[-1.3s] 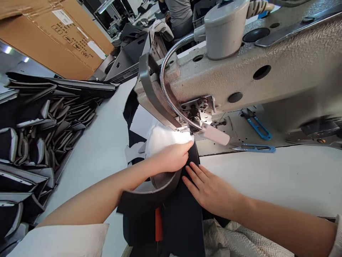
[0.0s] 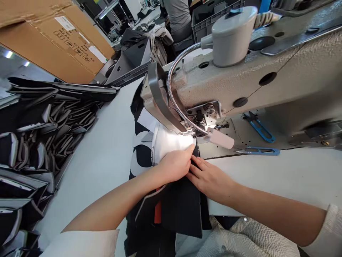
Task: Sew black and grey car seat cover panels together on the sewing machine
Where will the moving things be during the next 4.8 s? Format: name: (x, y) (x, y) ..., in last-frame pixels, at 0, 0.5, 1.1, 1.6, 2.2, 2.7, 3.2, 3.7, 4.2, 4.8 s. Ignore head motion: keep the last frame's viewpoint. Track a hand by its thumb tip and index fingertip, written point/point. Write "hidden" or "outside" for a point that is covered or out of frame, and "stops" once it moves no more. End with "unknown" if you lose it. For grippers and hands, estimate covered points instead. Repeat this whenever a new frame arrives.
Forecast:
black and grey seat cover with orange stripe: (163, 168) (164, 165) (164, 156) (161, 157) (163, 158) (162, 153) (161, 147) (160, 142) stops
left hand: (187, 159)/(193, 145) (189, 150)/(194, 149) (188, 148)/(188, 151) (164, 141)/(167, 133) (188, 149)/(186, 145) (185, 145)/(192, 147) (187, 143)/(189, 148) (180, 163)/(192, 150) (187, 152)/(188, 146) (184, 148)/(187, 147)
right hand: (194, 179)/(184, 169) (199, 172)/(185, 164) (197, 163)/(185, 155) (199, 165)/(192, 162) (201, 171)/(192, 169) (204, 171)/(197, 167) (210, 166)/(195, 158) (207, 178)/(199, 168) (177, 187)/(171, 186) (192, 172)/(189, 170)

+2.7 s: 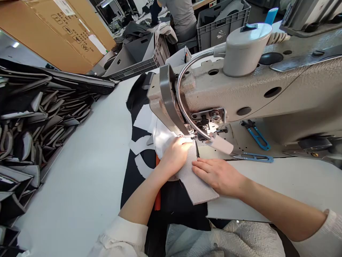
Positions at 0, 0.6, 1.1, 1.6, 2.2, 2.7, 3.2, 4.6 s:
black and grey seat cover with orange stripe: (160, 153) (159, 147) (159, 143) (159, 145) (161, 143) (160, 140) (158, 137) (158, 135)
left hand: (184, 147)/(190, 149) (185, 145)/(187, 150) (178, 165)/(190, 152) (185, 155)/(187, 149) (183, 151)/(185, 149) (189, 159)/(196, 155) (188, 147)/(184, 156) (190, 158)/(196, 154)
right hand: (201, 174)/(194, 170) (207, 170)/(192, 161) (204, 181)/(196, 171) (173, 189)/(167, 187) (189, 174)/(186, 173) (194, 171)/(188, 167) (174, 196)/(177, 197) (197, 175)/(189, 169)

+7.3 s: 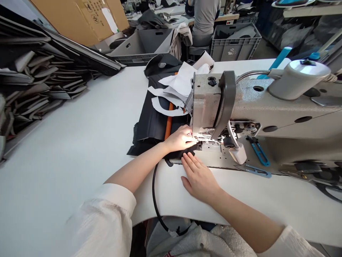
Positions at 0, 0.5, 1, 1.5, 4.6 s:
black and grey seat cover with orange stripe: (168, 111) (165, 111) (157, 110) (78, 178) hidden
left hand: (196, 142)/(196, 142) (180, 129)/(182, 122) (169, 130)/(162, 120) (113, 170)/(111, 153) unknown
right hand: (183, 176)/(181, 159) (182, 193)/(176, 192) (186, 191)/(178, 193) (180, 198)/(173, 201) unknown

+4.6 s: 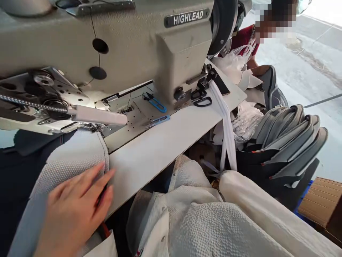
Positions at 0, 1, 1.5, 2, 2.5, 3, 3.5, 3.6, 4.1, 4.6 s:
white striped fabric strip: hidden hidden hidden (124, 205) (151, 185) (140, 181) (139, 178) (130, 174) (136, 170) (131, 173)

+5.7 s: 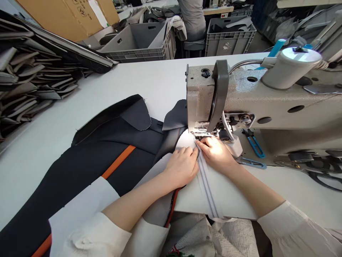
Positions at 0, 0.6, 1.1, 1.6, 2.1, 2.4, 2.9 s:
black and grey seat cover with orange stripe: (110, 178) (115, 179) (131, 189) (133, 187) (132, 176) (131, 175) (130, 173)
white striped fabric strip: (208, 187) (212, 192) (216, 196) (212, 192) (208, 188) stops
left hand: (196, 162)/(197, 152) (182, 195)/(187, 170) (189, 189)/(200, 167) (191, 184)/(199, 158) (196, 169)/(198, 148) (193, 161)/(198, 151) (196, 155)/(199, 150)
right hand: (202, 148)/(195, 142) (200, 157)/(196, 146) (206, 163)/(194, 156) (204, 154)/(195, 148) (205, 148)/(202, 144) (203, 150)/(199, 147) (203, 148)/(203, 151)

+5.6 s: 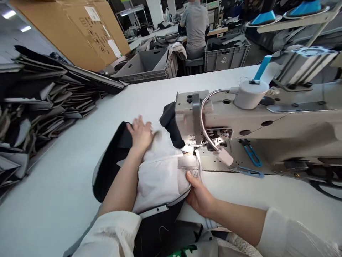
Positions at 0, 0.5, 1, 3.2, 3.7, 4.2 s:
black and grey seat cover with orange stripe: (150, 175) (145, 175) (138, 183) (145, 177) (145, 176) (148, 175)
white striped fabric strip: (203, 187) (202, 177) (200, 191) (201, 209) (203, 199) (209, 199)
right hand: (187, 170)/(179, 171) (189, 172)/(180, 173) (183, 208)/(181, 212) (211, 240)/(218, 255) (202, 162)/(197, 155) (200, 163)/(208, 170)

